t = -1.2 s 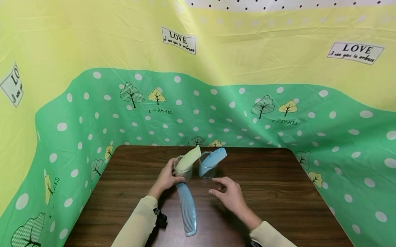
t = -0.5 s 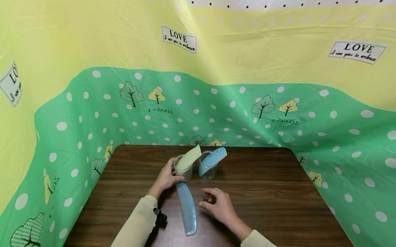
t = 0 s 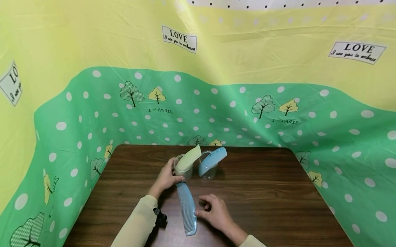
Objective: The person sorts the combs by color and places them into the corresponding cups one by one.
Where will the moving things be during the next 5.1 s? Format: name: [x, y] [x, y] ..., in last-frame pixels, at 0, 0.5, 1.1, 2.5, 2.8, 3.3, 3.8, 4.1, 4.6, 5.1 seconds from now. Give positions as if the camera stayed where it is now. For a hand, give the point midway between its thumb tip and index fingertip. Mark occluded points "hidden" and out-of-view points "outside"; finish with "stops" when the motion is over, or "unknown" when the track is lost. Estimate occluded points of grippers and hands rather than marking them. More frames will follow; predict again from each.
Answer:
blue plastic comb: [187, 209] [187, 209] [188, 209] [191, 202] [192, 202] [196, 197] [199, 195] [200, 193] [203, 189] [208, 180]
right hand: [203, 207] [199, 212] [197, 215] [206, 209] [207, 207] [213, 201] [214, 196] [214, 195] [218, 188] [226, 178]

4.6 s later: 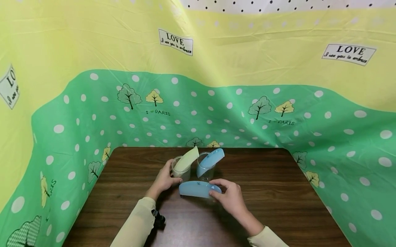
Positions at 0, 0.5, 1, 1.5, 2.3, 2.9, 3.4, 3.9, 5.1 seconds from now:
blue plastic comb: [200, 189] [206, 180] [211, 173] [217, 166] [222, 160] [220, 158] [218, 157] [216, 158] [212, 159]
right hand: [216, 189] [223, 179] [228, 172] [234, 164] [239, 159] [236, 154] [233, 151] [230, 151] [226, 148]

